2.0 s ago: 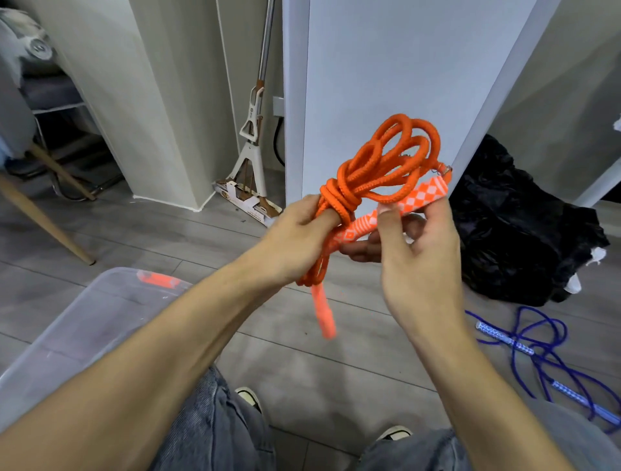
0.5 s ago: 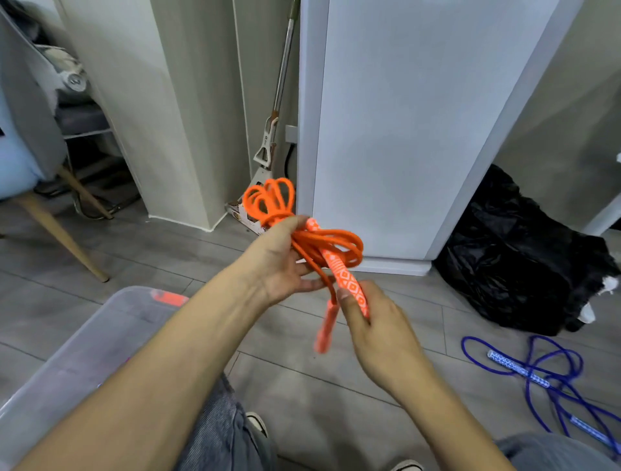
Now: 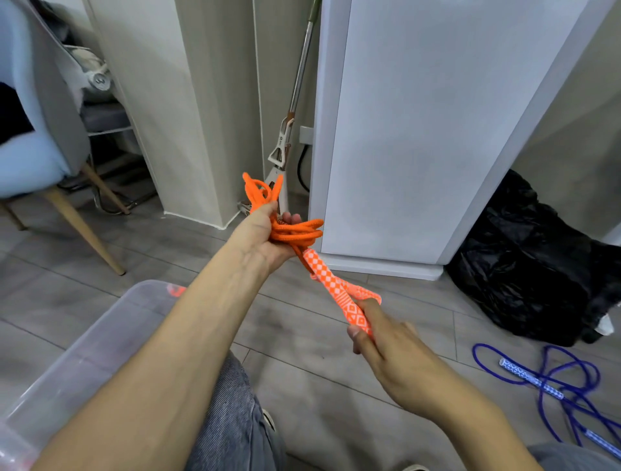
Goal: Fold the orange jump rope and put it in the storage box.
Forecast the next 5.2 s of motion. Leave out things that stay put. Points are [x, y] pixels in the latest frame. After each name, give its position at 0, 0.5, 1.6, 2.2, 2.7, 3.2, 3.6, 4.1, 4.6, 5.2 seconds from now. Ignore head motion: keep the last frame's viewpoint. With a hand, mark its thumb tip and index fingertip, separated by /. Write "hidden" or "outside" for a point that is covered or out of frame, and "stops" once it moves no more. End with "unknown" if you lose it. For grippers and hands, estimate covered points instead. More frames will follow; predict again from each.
orange jump rope: [286, 228] [330, 228] [220, 224] [160, 253] [170, 268] [178, 274] [156, 280] [134, 316] [134, 313] [155, 329]
left hand: [277, 207]/[289, 211] [327, 197]/[339, 212] [236, 217]/[240, 214] [165, 282]/[177, 286] [225, 290]/[232, 279] [215, 292]/[209, 288] [191, 291]/[187, 289] [143, 325]/[149, 312] [151, 318]/[154, 316] [176, 372]/[177, 358]
right hand: [355, 326]/[349, 313] [318, 294]/[334, 260] [308, 292]/[308, 293] [256, 269]/[264, 276] [284, 256]/[287, 261] [300, 273]/[306, 277] [264, 276]/[286, 279] [179, 301]/[170, 281] [146, 337]/[139, 300] [175, 344]/[174, 321]

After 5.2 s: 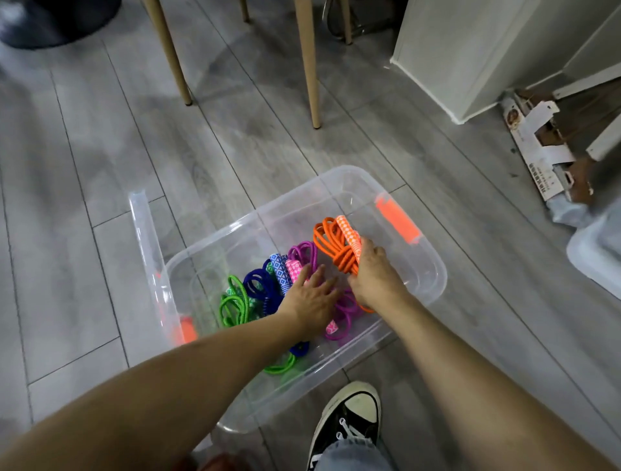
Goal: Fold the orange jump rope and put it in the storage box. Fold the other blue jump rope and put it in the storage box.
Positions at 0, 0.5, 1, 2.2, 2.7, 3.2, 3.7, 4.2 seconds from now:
orange jump rope: [342, 249] [330, 265] [326, 256] [312, 234] stops
left hand: [336, 306]/[340, 284] [320, 303]/[322, 284] [323, 278]/[320, 260] unknown
right hand: [351, 276]/[361, 242] [337, 289]/[345, 245] [336, 260]/[339, 231] unknown

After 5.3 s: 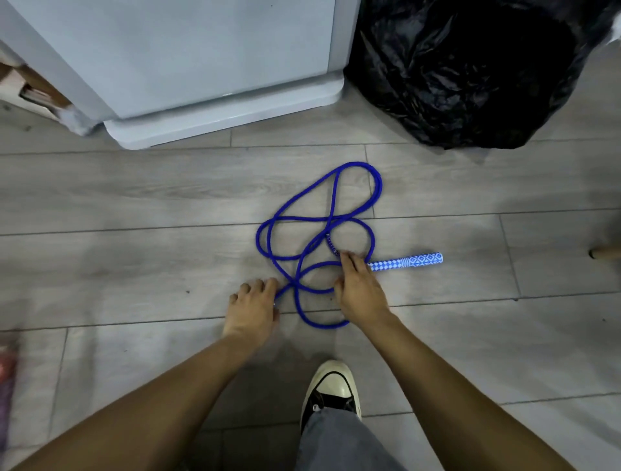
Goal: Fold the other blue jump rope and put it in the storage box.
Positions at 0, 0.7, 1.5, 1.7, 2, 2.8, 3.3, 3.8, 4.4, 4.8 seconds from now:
left hand: [273, 308]/[271, 289] [263, 311]/[257, 303] unknown
right hand: [341, 282]/[343, 252] [379, 284]/[393, 270] [274, 171]/[279, 225] unknown

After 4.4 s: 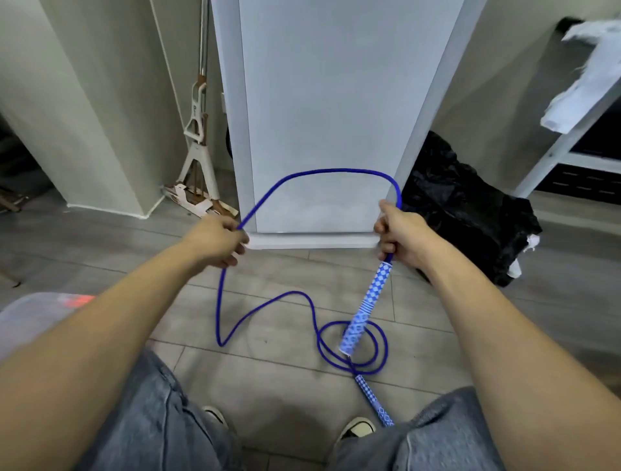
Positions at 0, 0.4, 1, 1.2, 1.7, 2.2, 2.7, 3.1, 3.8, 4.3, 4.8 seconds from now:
blue jump rope with patterned handles: [325, 306] [298, 288] [297, 288] [299, 288] [339, 298] [298, 294] [301, 287] [291, 288] [277, 225] [296, 252] [279, 258]
left hand: [244, 235]/[247, 243] [263, 230]/[260, 225] [298, 199]/[314, 204] [254, 177]/[272, 181] [222, 178]/[231, 189] [292, 200]/[309, 211] [297, 202]/[310, 205] [276, 184]/[290, 194] [175, 159]/[193, 160] [288, 197]/[302, 205] [289, 202]/[293, 222]
right hand: [373, 201]/[376, 227] [345, 184]/[333, 194] [323, 171]/[325, 183] [321, 200]/[315, 222] [372, 185]/[363, 198] [296, 194]/[303, 217] [300, 202]/[294, 213] [291, 204]/[285, 223] [339, 221]/[339, 240] [308, 199]/[306, 220] [303, 203]/[305, 226]

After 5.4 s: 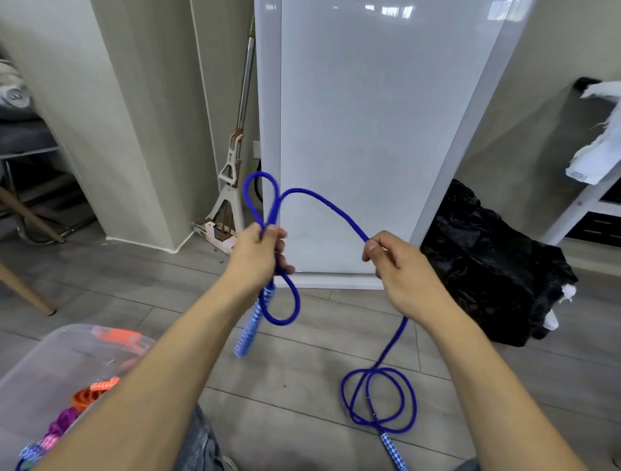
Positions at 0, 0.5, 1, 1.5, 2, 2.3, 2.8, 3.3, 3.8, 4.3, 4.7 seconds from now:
blue jump rope with patterned handles: [283, 267] [319, 273] [310, 271] [247, 246] [260, 254] [323, 260] [321, 274] [228, 227] [322, 262] [299, 255] [226, 247]
left hand: [274, 230]/[288, 238] [322, 248]/[337, 254] [309, 245]/[323, 255] [217, 217]/[227, 214] [259, 215]/[272, 225] [323, 244]/[334, 253] [328, 261]/[332, 275] [213, 205]/[227, 207] [320, 247]/[333, 256] [294, 231]/[307, 238] [208, 217]/[216, 215]
right hand: [367, 244]/[365, 263] [328, 254]/[333, 267] [315, 269]/[313, 270] [337, 279]/[334, 285] [350, 265]/[351, 282] [346, 254]/[347, 270] [336, 262]/[337, 277] [374, 251]/[374, 270] [331, 252]/[334, 270] [318, 272]/[318, 292] [336, 324]/[341, 354]

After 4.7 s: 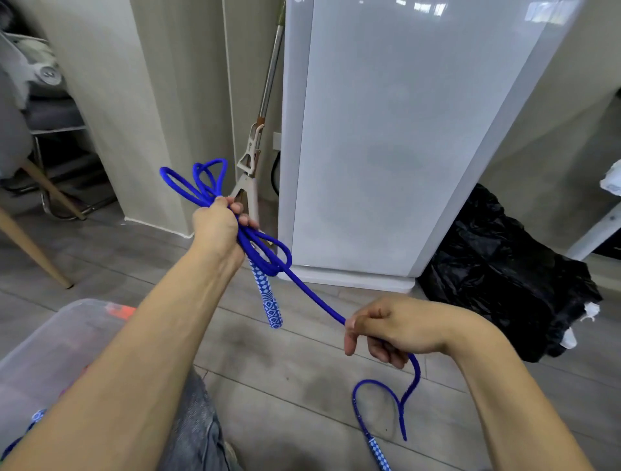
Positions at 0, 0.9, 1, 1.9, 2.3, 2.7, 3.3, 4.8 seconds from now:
blue jump rope with patterned handles: [243, 233] [335, 255] [314, 242] [331, 258] [330, 261] [287, 240] [319, 248] [245, 225]
left hand: [226, 202]/[235, 201] [340, 242]/[343, 254] [320, 219]/[321, 231] [336, 240]/[349, 247] [342, 236]/[350, 255] [284, 209]/[294, 215] [332, 235]/[335, 250] [235, 194]/[245, 201]
right hand: [348, 321]/[351, 352] [354, 251]/[356, 279] [359, 248]/[362, 278] [355, 244]/[353, 262] [339, 255]/[336, 273] [337, 301]/[335, 332] [354, 261]/[353, 287] [388, 275]/[391, 303]

